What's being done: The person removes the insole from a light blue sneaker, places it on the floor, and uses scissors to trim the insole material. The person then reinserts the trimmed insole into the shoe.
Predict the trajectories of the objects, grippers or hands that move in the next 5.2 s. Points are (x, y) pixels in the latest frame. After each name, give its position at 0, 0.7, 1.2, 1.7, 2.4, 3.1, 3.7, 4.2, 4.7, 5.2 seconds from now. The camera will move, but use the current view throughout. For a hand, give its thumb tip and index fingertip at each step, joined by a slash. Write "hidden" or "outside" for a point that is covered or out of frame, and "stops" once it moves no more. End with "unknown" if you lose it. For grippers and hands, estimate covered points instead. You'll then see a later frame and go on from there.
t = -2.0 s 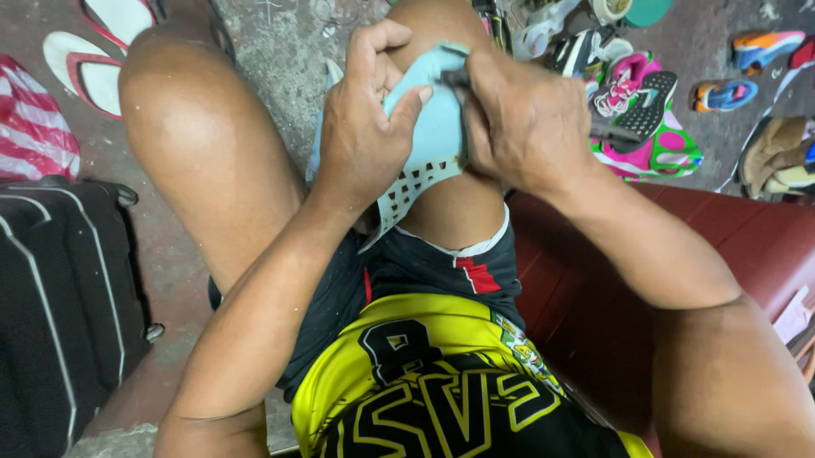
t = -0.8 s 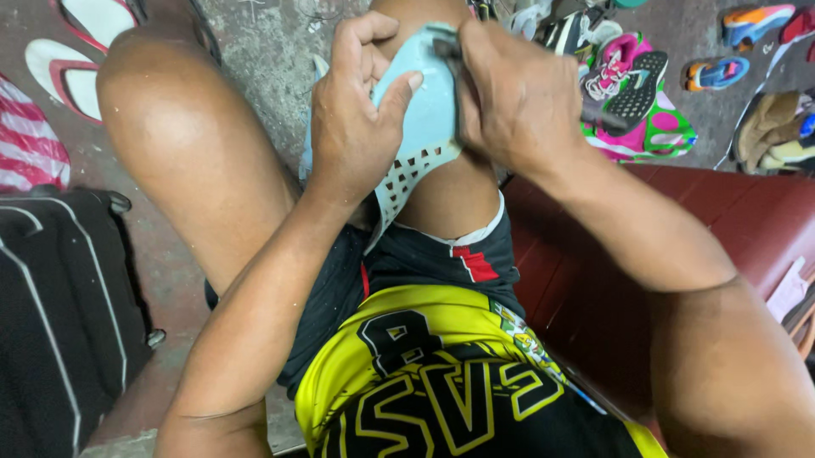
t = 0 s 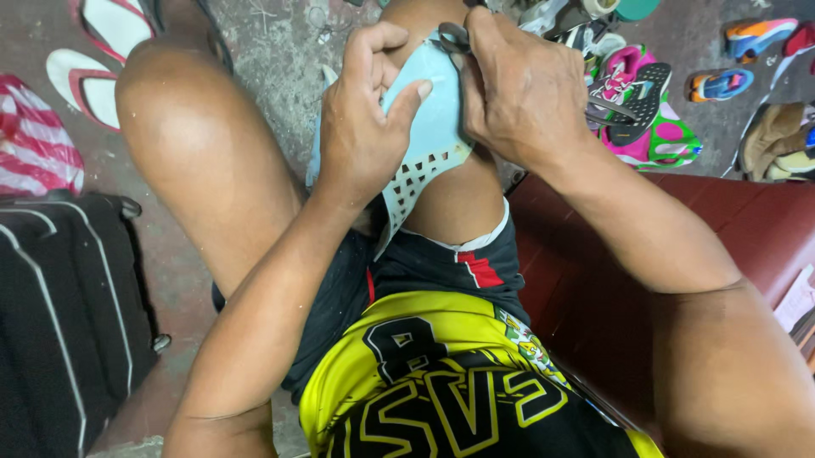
light blue perforated sole piece: (427, 127) (418, 139) (429, 129) (408, 122) (340, 125) outside outside outside outside outside
metal scissors: (528, 76) (521, 97) (540, 82) (589, 54) (400, 44) (413, 43) (418, 33) (421, 24) (428, 7) outside
left hand: (424, 85)/(394, 43) (422, 89)/(388, 32) (428, 89)/(397, 33) (387, 66)/(384, 38) (295, 71)/(297, 59) (368, 28)/(372, 11) (697, 277)/(708, 241) (424, 77)/(424, 85) outside outside
right hand: (461, 67)/(478, 57) (456, 75)/(469, 56) (466, 80)/(482, 60) (560, 17)/(563, 7) (346, 38)/(357, 1) outside/(392, 0) unknown

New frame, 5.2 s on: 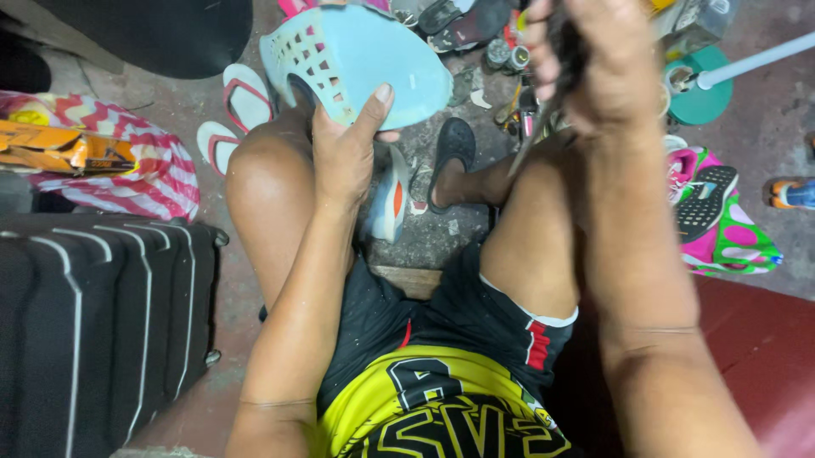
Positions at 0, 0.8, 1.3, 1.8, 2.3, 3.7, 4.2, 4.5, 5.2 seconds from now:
light blue perforated sole piece: (363, 66) (475, 128) (465, 113) (461, 108) (457, 111) (417, 131) (469, 73) (455, 86) (455, 103)
metal scissors: (555, 83) (583, 157) (568, 160) (564, 152) (566, 157) hidden (563, 127) (539, 131) (535, 129)
left hand: (385, 90)/(381, 76) (480, 150)/(468, 126) (472, 116)/(457, 94) (469, 114)/(451, 93) (468, 115)/(448, 94) (445, 93)/(421, 60) (480, 88)/(466, 58) (466, 102)/(454, 73) (454, 120)/(445, 92)
right hand: outside/(551, 17) (529, 162)/(550, 152) (510, 166)/(526, 155) (500, 163)/(515, 154) (506, 159)/(518, 150) (348, 171)/(346, 152) (512, 132)/(525, 124) (492, 135)/(504, 127) (485, 136)/(498, 127)

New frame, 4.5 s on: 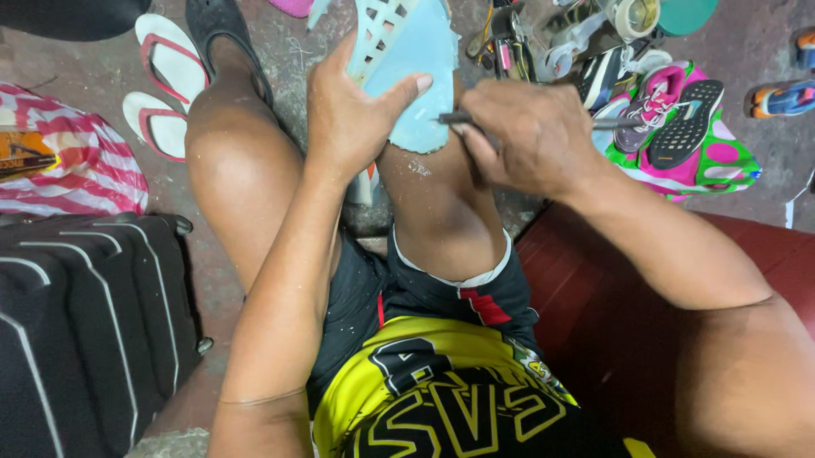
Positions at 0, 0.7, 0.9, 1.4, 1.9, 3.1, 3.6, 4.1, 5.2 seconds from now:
light blue perforated sole piece: (410, 57) (412, 82) (407, 88) (397, 90) (400, 104) (410, 119) (412, 113) hidden (398, 134)
metal scissors: (537, 121) (529, 112) (519, 134) (515, 134) (493, 165) (470, 162) (466, 163) (467, 168) (466, 157)
left hand: (428, 81)/(405, 38) (414, 108)/(396, 66) (414, 104)/(396, 67) (407, 106)/(384, 73) (404, 111)/(380, 77) (395, 100)/(389, 81) (399, 91)/(387, 77) unknown
right hand: (470, 129)/(487, 117) (459, 126)/(477, 114) (462, 134)/(477, 122) (445, 148)/(462, 139) (437, 170)/(445, 156) (426, 161)/(442, 152) (420, 168)/(431, 166) (425, 170)/(433, 167) (417, 157)/(424, 152)

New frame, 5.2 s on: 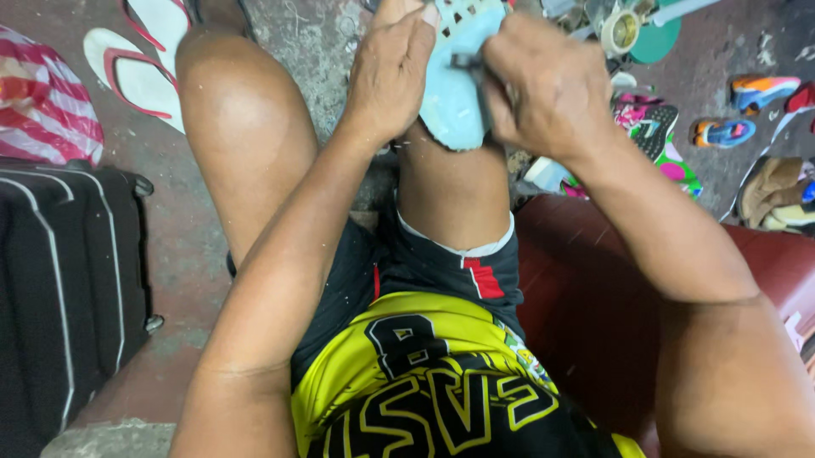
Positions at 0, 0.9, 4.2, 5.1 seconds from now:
metal scissors: (548, 81) (556, 88) hidden outside
left hand: (429, 19)/(437, 19) (433, 42)/(437, 26) (566, 257)/(603, 234) (471, 3)/outside
right hand: (484, 82)/(500, 71) (490, 84)/(505, 71) outside outside

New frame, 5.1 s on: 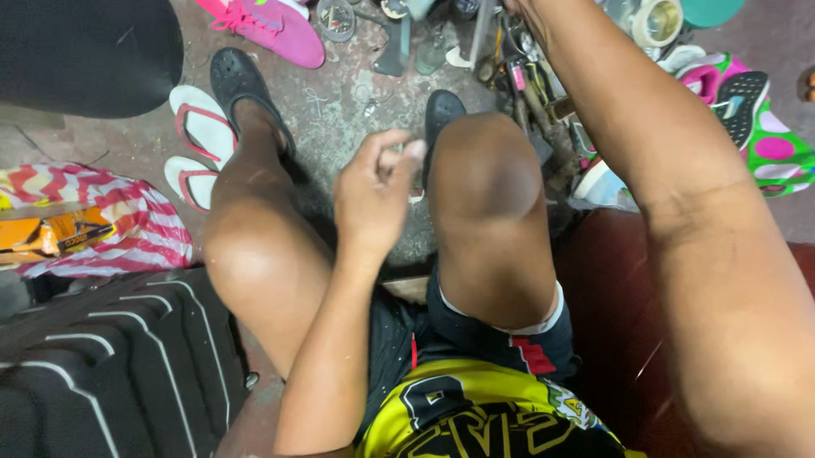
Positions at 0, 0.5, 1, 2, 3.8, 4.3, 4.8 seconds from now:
light blue sneaker with peeling sole: (605, 187) (605, 187) (605, 187) (658, 137) (776, 109) (598, 149) (656, 12)
left hand: (415, 150)/(405, 137) (472, 164)/(440, 108) (325, 179)/(303, 161) (276, 153)/(284, 134) (395, 25)/(372, 21) unknown

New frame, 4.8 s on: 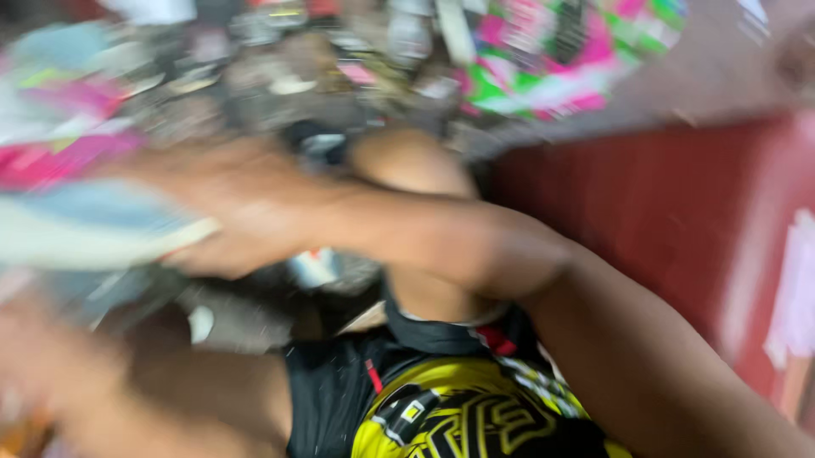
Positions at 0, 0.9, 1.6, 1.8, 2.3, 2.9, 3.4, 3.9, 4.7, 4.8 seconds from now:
light blue sneaker with peeling sole: (89, 226) outside outside outside (11, 311) (128, 355) (253, 218) (85, 395) (172, 336) (168, 333)
left hand: (24, 257)/outside (28, 245)/outside outside outside (179, 268)/outside (144, 317)/(115, 248) (57, 243)/(10, 209) (52, 277)/outside (74, 270)/(32, 269) (81, 261)/(27, 250)
right hand: (177, 257)/(92, 169) (182, 226)/(47, 208) (179, 272)/outside (198, 278)/(41, 219) (169, 229)/(86, 144) (206, 238)/(172, 217) (220, 94)/(211, 118) (178, 145)/(174, 206) (198, 131)/(205, 178) (201, 121)/(207, 173)

